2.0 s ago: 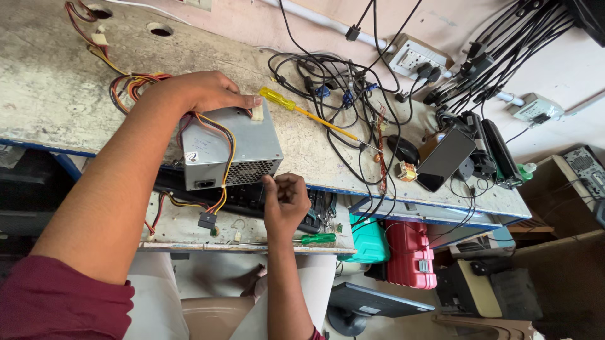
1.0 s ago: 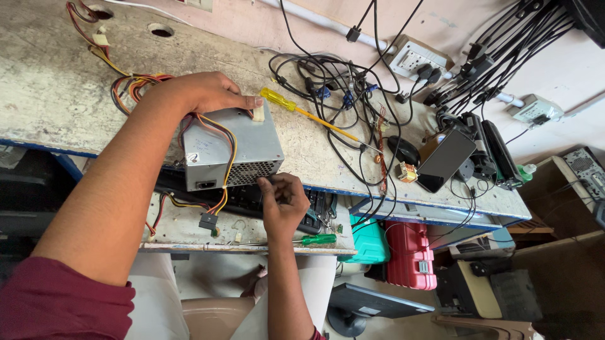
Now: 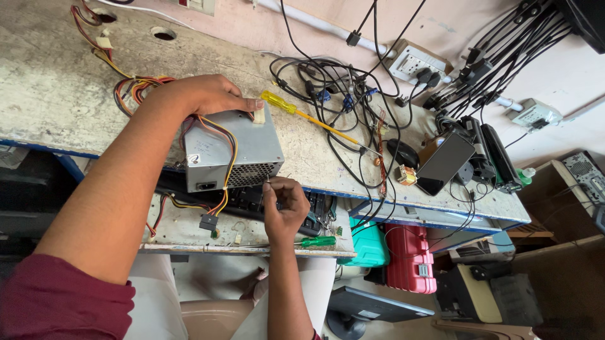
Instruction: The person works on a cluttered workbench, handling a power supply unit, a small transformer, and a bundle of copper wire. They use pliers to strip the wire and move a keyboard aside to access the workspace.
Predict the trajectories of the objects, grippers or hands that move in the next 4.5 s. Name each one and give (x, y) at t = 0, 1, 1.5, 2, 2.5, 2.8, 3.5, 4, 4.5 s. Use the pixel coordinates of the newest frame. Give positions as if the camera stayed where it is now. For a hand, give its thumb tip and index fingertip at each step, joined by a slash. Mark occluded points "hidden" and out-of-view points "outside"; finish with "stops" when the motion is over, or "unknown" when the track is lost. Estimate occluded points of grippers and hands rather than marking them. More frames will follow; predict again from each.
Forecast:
grey metal power supply unit: (233, 151) (233, 150) (233, 150) (232, 152) (223, 151) (220, 150) (216, 152) (221, 153) (229, 153)
left hand: (262, 112)/(240, 106) (261, 112)/(241, 110) (261, 112)/(242, 112) (259, 115)/(239, 111) (253, 113)/(232, 103) (250, 114)/(231, 102) (249, 113)/(228, 105) (253, 116)/(232, 101) (261, 115)/(239, 105)
right hand: (268, 185)/(272, 186) (267, 186)/(269, 182) (265, 186)/(267, 183) (268, 187)/(270, 185) (265, 186)/(268, 185) (270, 195)/(269, 193) (268, 211)/(270, 205) (392, 174)/(409, 168) (402, 187)/(410, 166)

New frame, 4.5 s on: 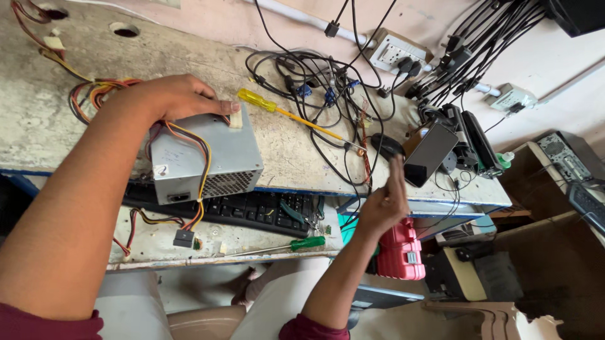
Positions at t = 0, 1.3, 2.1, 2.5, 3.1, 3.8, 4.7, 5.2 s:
grey metal power supply unit: (205, 154) hidden hidden hidden hidden (185, 121) (244, 142) (244, 142)
small yellow and copper transformer: (390, 169) (390, 169) (390, 169) (390, 169) (403, 148) (420, 236) (459, 219) (424, 221)
left hand: (235, 113)/(213, 102) (229, 120)/(207, 116) (320, 148)/(298, 132) (344, 150)/(325, 132) (336, 151)/(321, 134) (288, 99)/(274, 75) (245, 186)/(240, 162) (307, 224)/(298, 201)
right hand: (385, 178)/(392, 157) (229, 40)/(228, 36) (340, 140)/(343, 145) (341, 141)/(348, 123) (348, 150)/(357, 140) (386, 227)/(384, 229) (342, 196)/(320, 184) (340, 206)/(306, 197)

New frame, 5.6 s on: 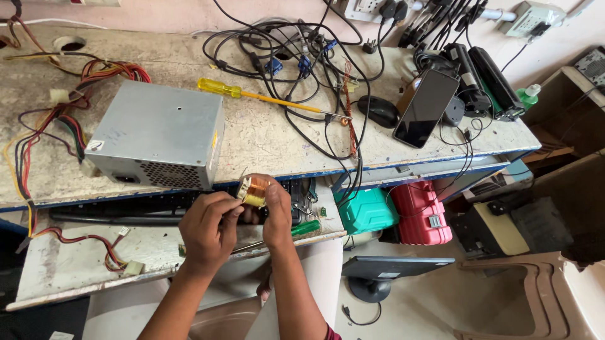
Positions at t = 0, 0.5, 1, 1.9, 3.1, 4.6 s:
small yellow and copper transformer: (253, 191) (256, 188) (257, 184) (251, 192) (248, 188) (220, 190)
left hand: (242, 204)/(235, 202) (242, 204)/(234, 204) (242, 206)/(235, 201) (233, 203)/(234, 200) (233, 210)/(235, 200) (221, 197)/(212, 191)
right hand: (276, 185)/(246, 182) (272, 190)/(256, 177) (285, 179)/(263, 176) (271, 181)/(267, 192) (258, 196)/(264, 178) (238, 200)/(247, 187)

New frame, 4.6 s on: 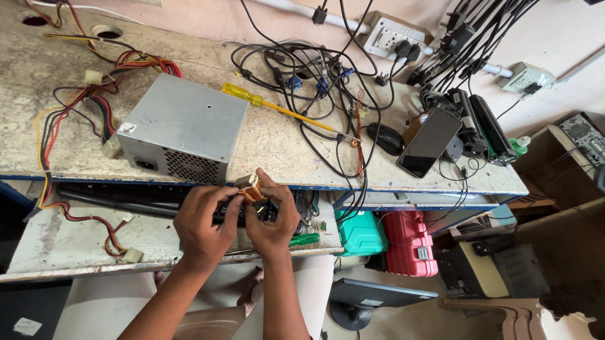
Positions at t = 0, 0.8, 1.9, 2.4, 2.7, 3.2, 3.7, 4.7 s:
small yellow and copper transformer: (251, 189) (252, 194) (267, 204) (270, 210) (269, 212) (275, 207) (270, 201) (264, 200)
left hand: (239, 197)/(232, 190) (241, 197)/(235, 192) (259, 219)/(257, 202) (259, 220)/(258, 211) (256, 211)/(256, 205) (269, 227)/(266, 212) (261, 217)/(262, 207) (253, 212)/(246, 205)
right hand: (252, 202)/(264, 191) (246, 209)/(265, 193) (278, 209)/(278, 187) (281, 205)/(271, 194) (281, 204)/(269, 195) (295, 196)/(279, 191) (283, 203)/(274, 188) (276, 204)/(271, 181)

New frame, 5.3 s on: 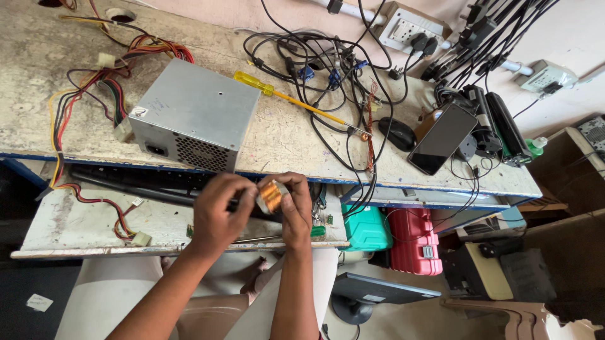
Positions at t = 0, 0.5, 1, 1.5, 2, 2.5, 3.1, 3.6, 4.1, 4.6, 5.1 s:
small yellow and copper transformer: (270, 196) (279, 195) (273, 193) (273, 195) (280, 196) (267, 191) (272, 187) (274, 189) (272, 194) (275, 194) (319, 177)
left hand: (252, 189)/(249, 184) (266, 207)/(262, 200) (260, 201)/(258, 196) (263, 204)/(258, 201) (275, 221)/(272, 194) (265, 205)/(256, 180) (276, 219)/(259, 174) (273, 211)/(262, 170) (271, 209)/(262, 177) (268, 205)/(262, 171) (270, 212)/(273, 187)
right hand: (286, 196)/(279, 179) (295, 195)/(288, 179) (278, 201)/(287, 174) (285, 195)/(279, 185) (294, 194)/(287, 181) (272, 205)/(272, 181) (280, 192)/(283, 178) (282, 189)/(282, 186) (270, 207)/(275, 175) (267, 214)/(281, 182) (298, 185)/(324, 183)

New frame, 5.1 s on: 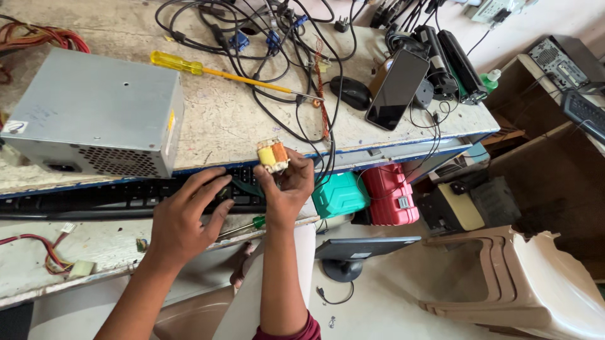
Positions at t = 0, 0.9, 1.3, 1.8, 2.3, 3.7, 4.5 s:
small yellow and copper transformer: (272, 156) (268, 147) stops
twisted copper wire bundle: (320, 93) (320, 93) (320, 93) (330, 107) (369, 109) (222, 201) (212, 181)
left hand: (230, 202)/(227, 176) (228, 201)/(225, 184) (230, 202)/(226, 186) (232, 203)/(229, 188) (233, 204)/(223, 178) (191, 216)/(178, 211) (217, 214)/(202, 176)
right hand: (257, 168)/(285, 159) (253, 157)/(282, 143) (299, 148)/(318, 135) (345, 144)/(345, 140) (418, 188)/(416, 183) (263, 195)/(261, 188) (255, 173)/(228, 150)

